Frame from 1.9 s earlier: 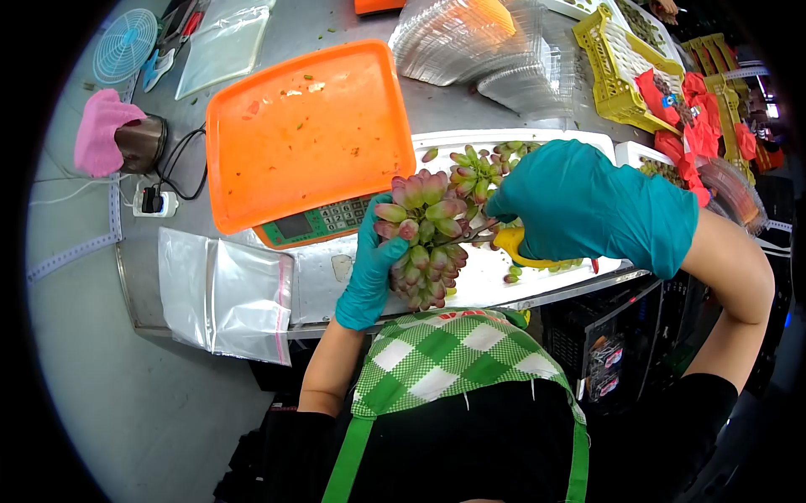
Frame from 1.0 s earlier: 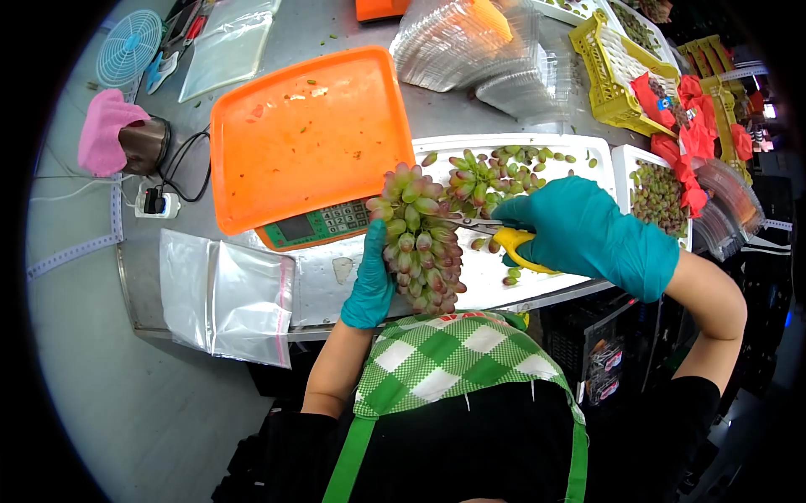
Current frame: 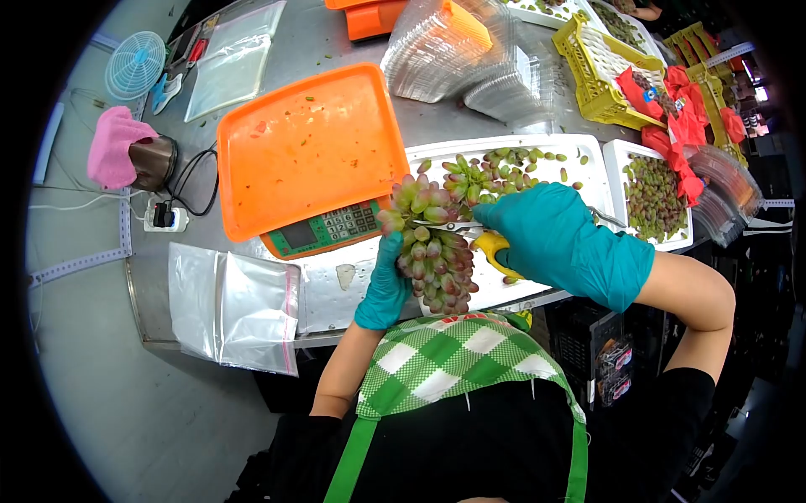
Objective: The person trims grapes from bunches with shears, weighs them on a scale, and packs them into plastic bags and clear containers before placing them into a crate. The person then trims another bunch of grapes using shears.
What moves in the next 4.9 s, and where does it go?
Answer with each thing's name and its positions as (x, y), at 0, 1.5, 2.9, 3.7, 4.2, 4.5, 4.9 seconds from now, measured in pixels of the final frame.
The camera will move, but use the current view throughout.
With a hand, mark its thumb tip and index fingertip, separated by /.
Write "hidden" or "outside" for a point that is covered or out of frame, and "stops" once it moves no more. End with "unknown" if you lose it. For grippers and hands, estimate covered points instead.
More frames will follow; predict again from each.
large red-green grape bunch: (429, 243) (493, 262) (511, 266) (523, 265) (514, 253) (526, 242) (525, 242)
yellow and teal scissors: (484, 235) (543, 251) (538, 263) (539, 257) (541, 253) (543, 248) (542, 243)
left hand: (392, 229)/(418, 211) (485, 253)/(492, 230) (512, 241)/(510, 239) (521, 239)/(520, 240) (515, 261)/(498, 240) (523, 245)/(504, 219) (522, 238)/(504, 220)
right hand: (499, 247)/(494, 224) (567, 265)/(556, 242) (562, 258)/(558, 245) (568, 243)/(563, 234) (572, 259)/(563, 248) (575, 257)/(569, 247) (574, 252)/(566, 242)

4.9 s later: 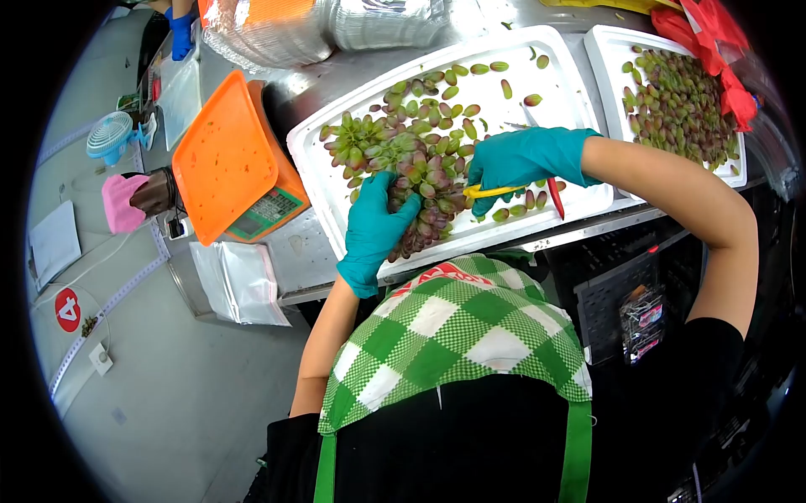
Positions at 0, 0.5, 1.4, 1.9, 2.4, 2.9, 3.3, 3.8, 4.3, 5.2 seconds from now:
large red-green grape bunch: (427, 201) (425, 202) (426, 205) (423, 204) (423, 206) (419, 205) (420, 218) (424, 213) (420, 218) (361, 217)
yellow and teal scissors: (472, 191) (492, 192) (466, 141) stops
red-handled pruning shears: (549, 157) (549, 157) (549, 157) (551, 159) (474, 235) (468, 222) (476, 220) (485, 212) (473, 207) (377, 249)
left hand: (417, 198)/(396, 178) (412, 207)/(398, 186) (416, 210)/(400, 191) (414, 210)/(399, 191) (415, 210)/(400, 190) (414, 211)/(400, 190) (415, 210)/(400, 191) (418, 212)/(399, 188) (413, 230)/(396, 196) (332, 254)/(357, 200)
right hand: (481, 215)/(489, 194) (495, 213)/(492, 187) (480, 148)/(489, 119) (563, 195)/(576, 149) (495, 264)/(511, 219) (488, 248)/(507, 218) (496, 243)/(506, 208) (488, 238)/(507, 204) (448, 216)/(462, 195) (379, 276)/(389, 185)

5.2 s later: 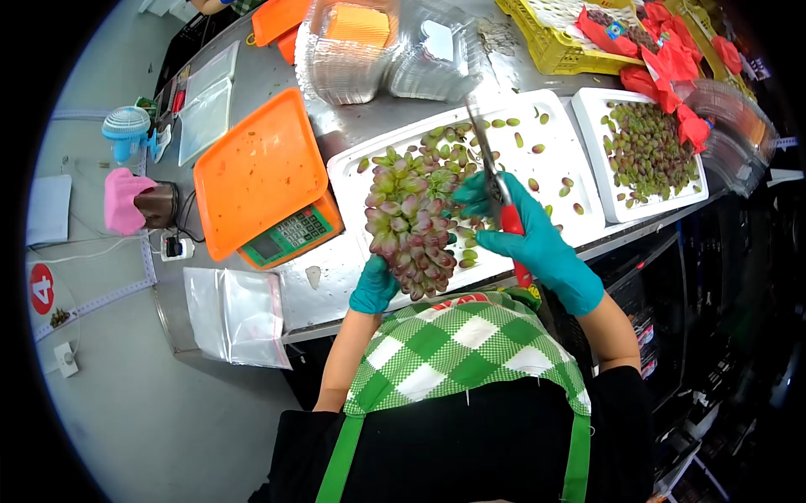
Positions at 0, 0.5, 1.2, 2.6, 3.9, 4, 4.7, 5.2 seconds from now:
large red-green grape bunch: (412, 229) (425, 231) (446, 259) (423, 224) (410, 213) (409, 209) hidden hidden
yellow and teal scissors: (490, 178) (490, 178) (490, 178) (490, 178) (491, 178) (491, 181) (453, 251) (436, 247)
red-handled pruning shears: (499, 192) (548, 177) stops
left hand: (388, 256)/(403, 219) (416, 269)/(406, 204) (436, 272)/(442, 230) (407, 256)/(397, 208) (412, 237)/(419, 209) (402, 242)/(409, 212) unknown
right hand: (472, 240)/(476, 174) (500, 187)/(499, 143) (474, 227)/(456, 220) (537, 162)/(541, 146) (498, 200)/(509, 168) (495, 202)/(502, 167) (453, 270)/(450, 225) (447, 266)/(444, 222)

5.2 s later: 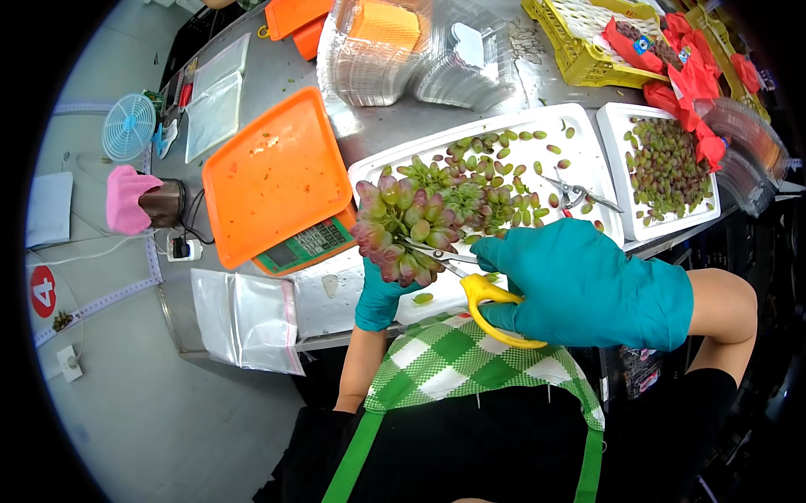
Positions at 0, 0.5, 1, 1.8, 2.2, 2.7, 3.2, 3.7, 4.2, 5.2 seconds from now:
large red-green grape bunch: hidden hidden hidden hidden hidden hidden (382, 240) (266, 194) (256, 180) (260, 180)
yellow and teal scissors: (475, 277) (476, 270) (492, 273) (500, 259) (493, 253) (496, 232) (565, 209) (560, 221) stops
right hand: (496, 306)/(492, 258) (501, 303)/(510, 272) (517, 302)/(509, 261) (515, 282)/(502, 237) (504, 277)/(494, 229) (512, 256)/(502, 209) (563, 226)/(573, 209) (566, 228)/(577, 213) (560, 233)/(569, 217) (572, 221)/(579, 207)

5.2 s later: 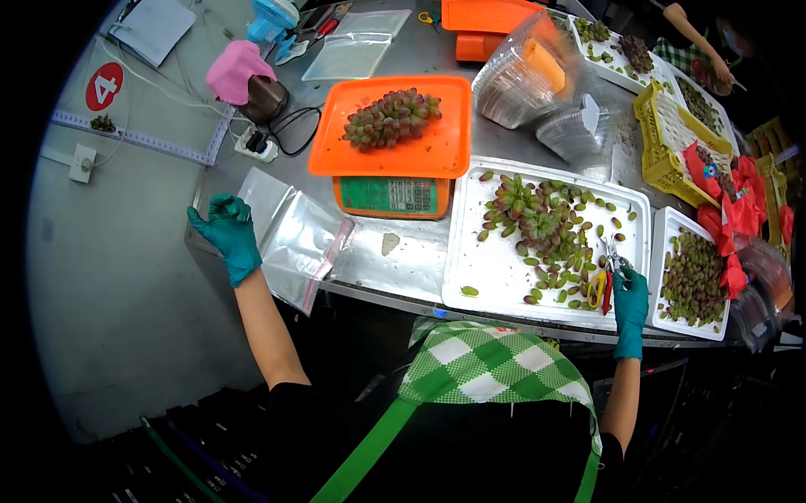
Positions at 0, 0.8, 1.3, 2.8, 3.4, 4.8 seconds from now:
clear plastic bag: (295, 239) (295, 239) (295, 239) (229, 236) (231, 221) (534, 72)
left hand: (194, 208)/(225, 202) (390, 141)/(378, 73) (336, 133)/(316, 98) (283, 280)/(274, 260) (241, 223)/(245, 235) (466, 217)/(492, 163)
right hand: (617, 276)/(625, 269) (525, 223)/(535, 197) (476, 221)/(475, 202) (246, 223)/(248, 216) (266, 225)/(256, 208) (515, 81)/(526, 54)

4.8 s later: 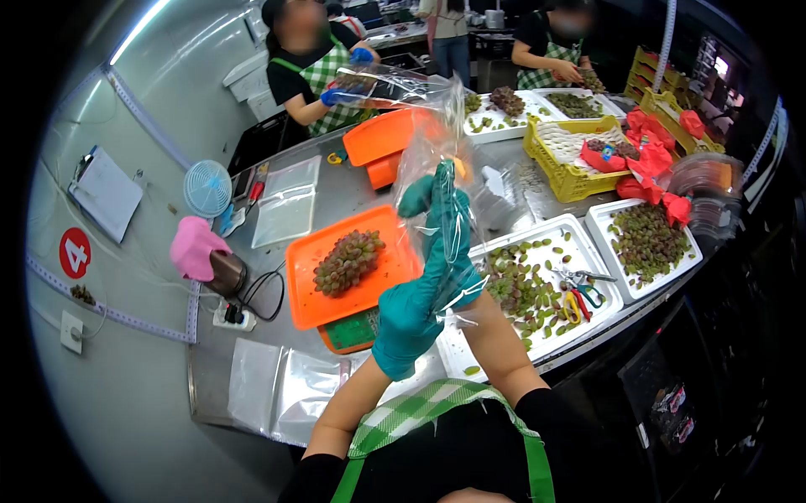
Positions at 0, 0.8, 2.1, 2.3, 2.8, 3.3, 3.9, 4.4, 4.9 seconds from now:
large red-green grape bunch: (348, 262) (348, 262) (348, 262) (348, 262) (348, 262) (397, 260) (599, 317) (585, 311) (551, 318)
clear plastic bag: (438, 189) (491, 180) (379, 147) (347, 164) (280, 201) (274, 202) (540, 177) (610, 245) (623, 246)
left hand: (439, 303)/(439, 261) (426, 284)/(400, 251) (387, 263)/(365, 236) (318, 243)/(310, 222) (311, 242)/(327, 236) (336, 231)/(361, 225) (489, 136)/(504, 109) (617, 232)/(590, 233) (607, 274)/(606, 244)
right hand: (430, 199)/(428, 174) (508, 139)/(519, 116) (356, 236)/(352, 185) (359, 263)/(340, 231) (350, 268)/(382, 252) (424, 235)/(387, 235) (635, 303)/(616, 266) (638, 305)/(597, 285) (575, 313)/(594, 277)

